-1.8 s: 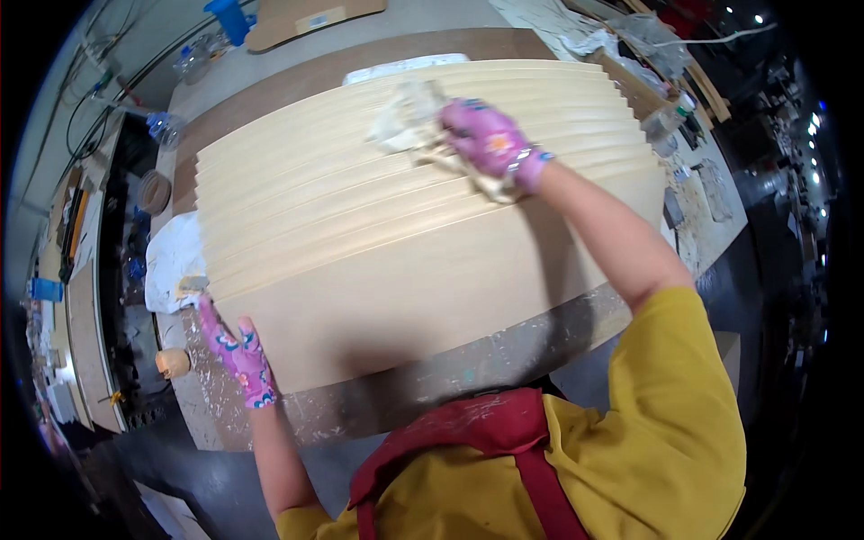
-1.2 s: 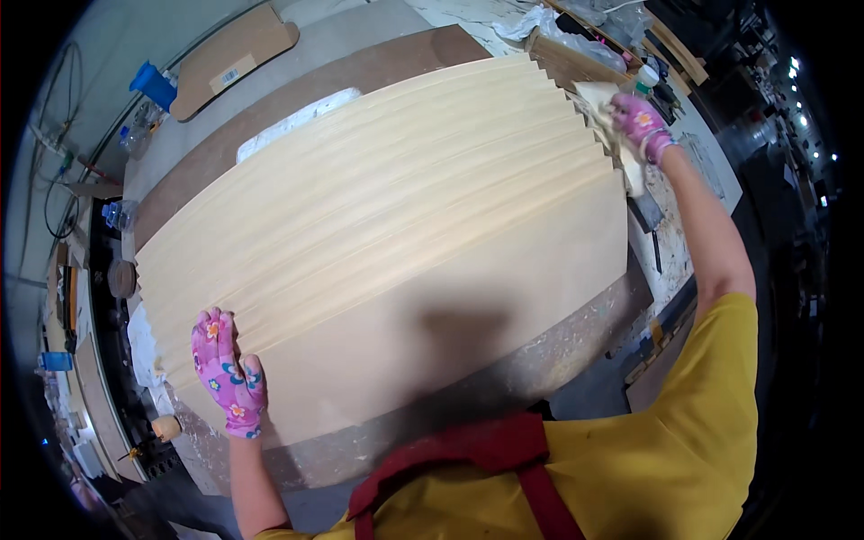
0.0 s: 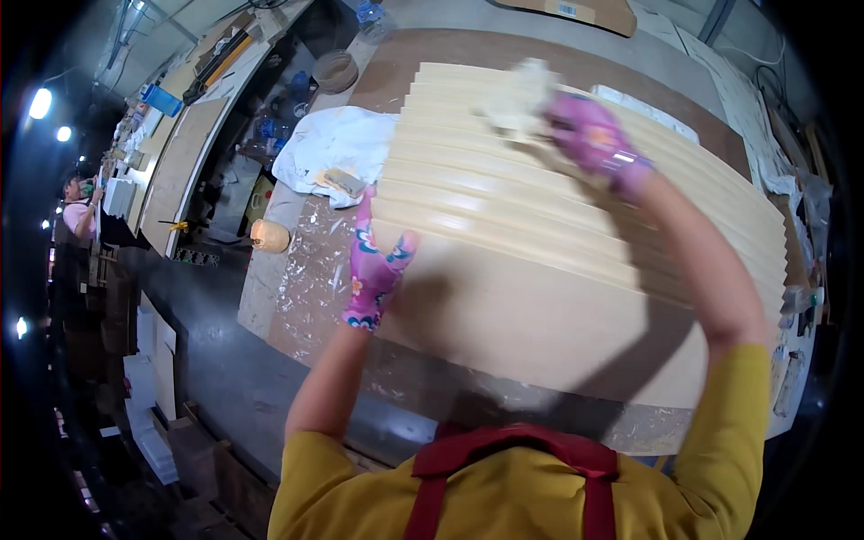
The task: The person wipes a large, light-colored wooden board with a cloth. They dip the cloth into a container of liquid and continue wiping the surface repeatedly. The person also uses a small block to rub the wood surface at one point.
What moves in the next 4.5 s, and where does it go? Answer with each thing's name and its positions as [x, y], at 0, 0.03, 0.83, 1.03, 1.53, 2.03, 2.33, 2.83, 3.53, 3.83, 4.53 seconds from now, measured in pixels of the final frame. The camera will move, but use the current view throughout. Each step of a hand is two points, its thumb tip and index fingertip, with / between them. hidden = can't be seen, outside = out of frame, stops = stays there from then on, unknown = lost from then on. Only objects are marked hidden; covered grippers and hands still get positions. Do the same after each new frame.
stained cream wiping cloth: [524, 103] [482, 95] [785, 257] [764, 211] [454, 64] [610, 114] [444, 72] [782, 251] [722, 159] [725, 161] [608, 97]
left hand: [412, 234]/[369, 190] [413, 235]/[370, 190] [359, 222]/[340, 195] [351, 230]/[333, 203] [404, 223]/[371, 189] [412, 232]/[385, 199] [397, 231]/[368, 189] [533, 231]/[519, 186] [497, 218]/[496, 187] [521, 227]/[510, 195] [501, 227]/[513, 192]
right hand: [559, 136]/[560, 130] [506, 125]/[508, 122] [793, 255]/[795, 251] [765, 236]/[769, 226] [430, 96]/[435, 102] [622, 149]/[614, 139] [444, 117]/[444, 113] [788, 256]/[787, 245] [729, 189]/[721, 176] [727, 192]/[725, 189] [621, 128]/[620, 120]

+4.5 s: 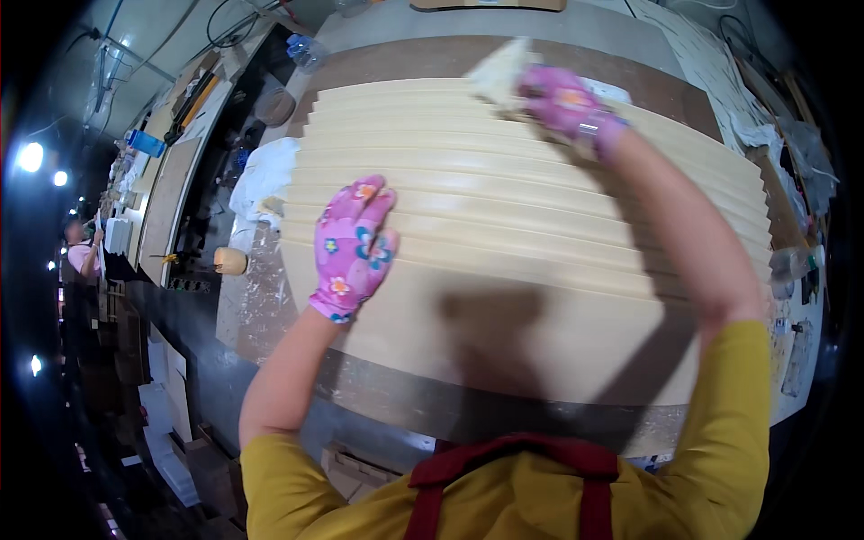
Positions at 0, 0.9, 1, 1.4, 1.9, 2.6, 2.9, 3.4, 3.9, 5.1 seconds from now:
stained cream wiping cloth: [505, 76] [334, 89] [397, 78] [455, 67] [489, 76] [501, 75] [448, 74] [685, 123] [739, 153] [777, 162]
left hand: [384, 228]/[390, 194] [327, 223]/[297, 184] [323, 225]/[296, 187] [322, 228]/[297, 189] [321, 225]/[300, 189] [310, 225]/[286, 182] [394, 100]/[380, 54] [447, 83]/[439, 72] [425, 84]/[421, 77] [436, 85]/[428, 79]
right hand: [525, 104]/[524, 96] [346, 103]/[349, 97] [422, 95]/[426, 84] [456, 92]/[455, 94] [498, 84]/[497, 77] [517, 79]/[513, 65] [469, 78]/[469, 76] [693, 131]/[687, 121] [749, 166]/[747, 159] [782, 127]/[776, 114]

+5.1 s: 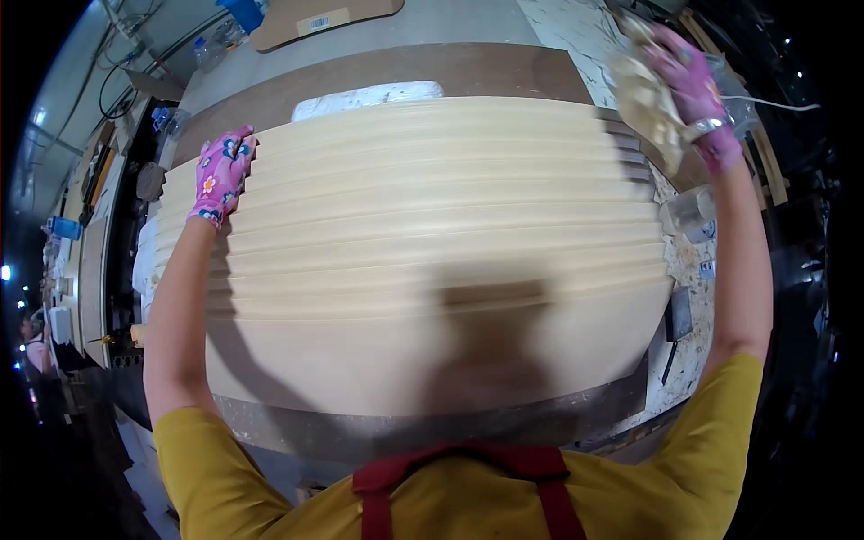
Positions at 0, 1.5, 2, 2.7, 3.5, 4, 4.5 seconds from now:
stained cream wiping cloth: [645, 97] [635, 120] [663, 155] [404, 114] [622, 146] [670, 184] [568, 107]
right hand: [643, 54]/[635, 43] [635, 151]/[634, 148] [670, 191]/[667, 182] [401, 175]/[378, 153] [605, 174]/[599, 161] [674, 173]/[673, 170] [581, 137]/[577, 125]

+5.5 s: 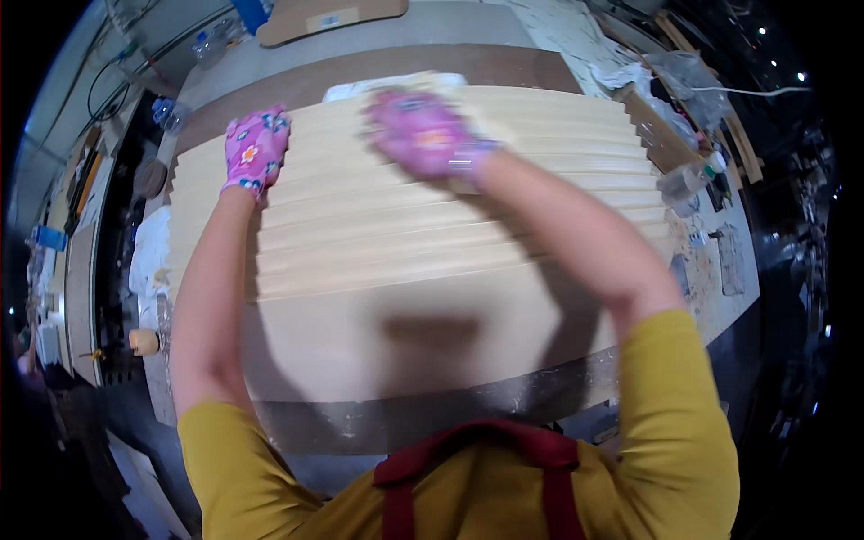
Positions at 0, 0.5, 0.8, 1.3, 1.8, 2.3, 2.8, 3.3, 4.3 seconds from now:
stained cream wiping cloth: [421, 103] [552, 110] [499, 105] [564, 106] [594, 172] [658, 190] [679, 202] [350, 173] [611, 224]
left hand: [284, 118]/[283, 116] [300, 110]/[296, 106] [294, 113]/[291, 110] [293, 111]/[291, 106] [281, 117]/[277, 102] [380, 233]/[390, 179] [354, 356]/[369, 331] [355, 351]/[374, 326] [397, 342]/[402, 298]
right hand: [376, 140]/[377, 120] [551, 119]/[545, 109] [498, 103]/[497, 98] [566, 107]/[563, 102] [590, 176]/[587, 160] [658, 189]/[659, 185] [680, 165]/[680, 160] [293, 218]/[292, 197] [619, 188]/[610, 176]

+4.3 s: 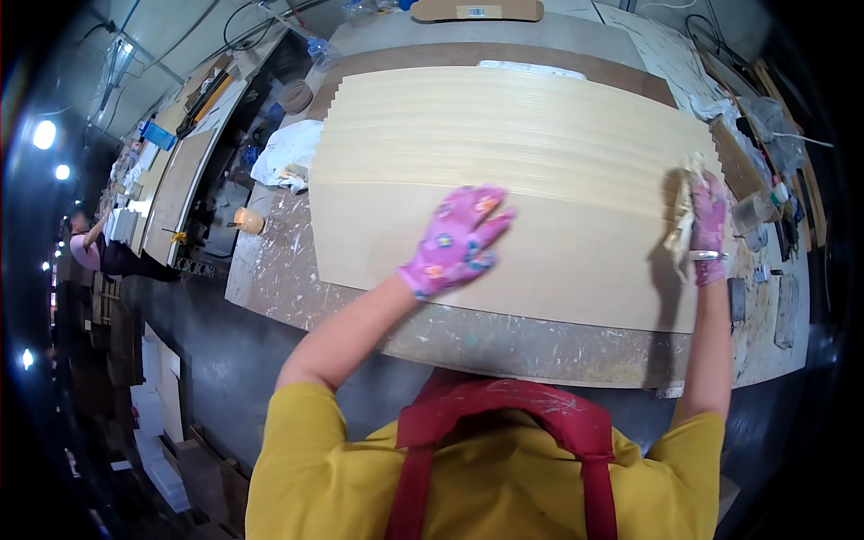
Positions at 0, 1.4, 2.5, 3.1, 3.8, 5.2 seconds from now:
stained cream wiping cloth: [683, 213] [346, 120] [444, 134] [388, 132] [426, 119] [473, 198]
left hand: [498, 253]/[512, 213] [350, 107]/[353, 95] [466, 114]/[455, 99] [408, 117]/[399, 102] [474, 116]/[468, 103] [497, 186]/[494, 177]
right hand: [690, 181]/[686, 173] [623, 161]/[633, 136] [624, 160]/[635, 136] [629, 160]/[639, 136] [634, 161]/[643, 136] [624, 224]/[631, 188]

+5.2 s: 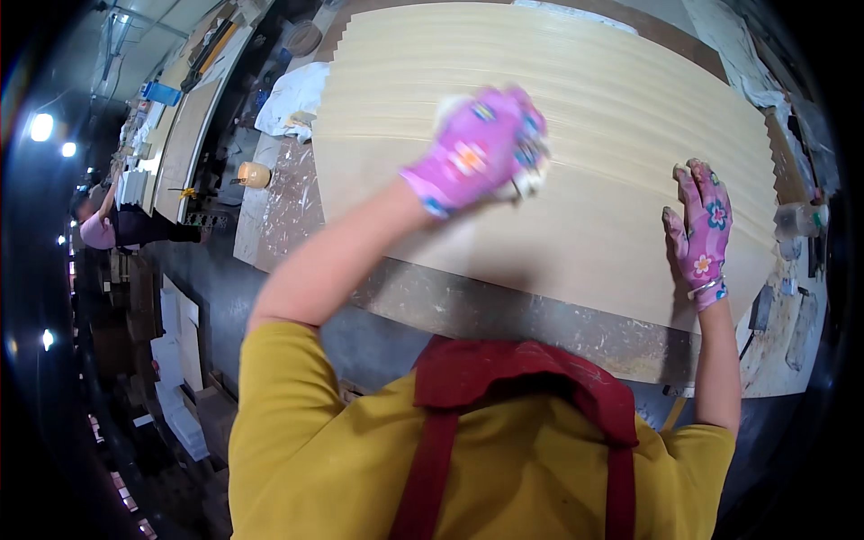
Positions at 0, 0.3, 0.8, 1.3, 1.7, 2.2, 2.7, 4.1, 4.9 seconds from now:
stained cream wiping cloth: [502, 159] [441, 146] [338, 144] [313, 157] [331, 146] [423, 128] [369, 80] [714, 356] [793, 311]
left hand: [533, 148]/[529, 136] [500, 155]/[493, 139] [358, 137]/[351, 121] [318, 137]/[316, 127] [347, 132]/[345, 121] [480, 149]/[481, 141] [368, 97]/[363, 75] [650, 292]/[679, 261] [740, 187]/[730, 186]
right hand: [669, 208]/[682, 169] [672, 202]/[684, 168] [680, 201]/[687, 169] [679, 200]/[689, 168] [683, 201]/[690, 167] [684, 198]/[690, 164] [683, 197]/[690, 167] [753, 370]/[752, 347] unknown

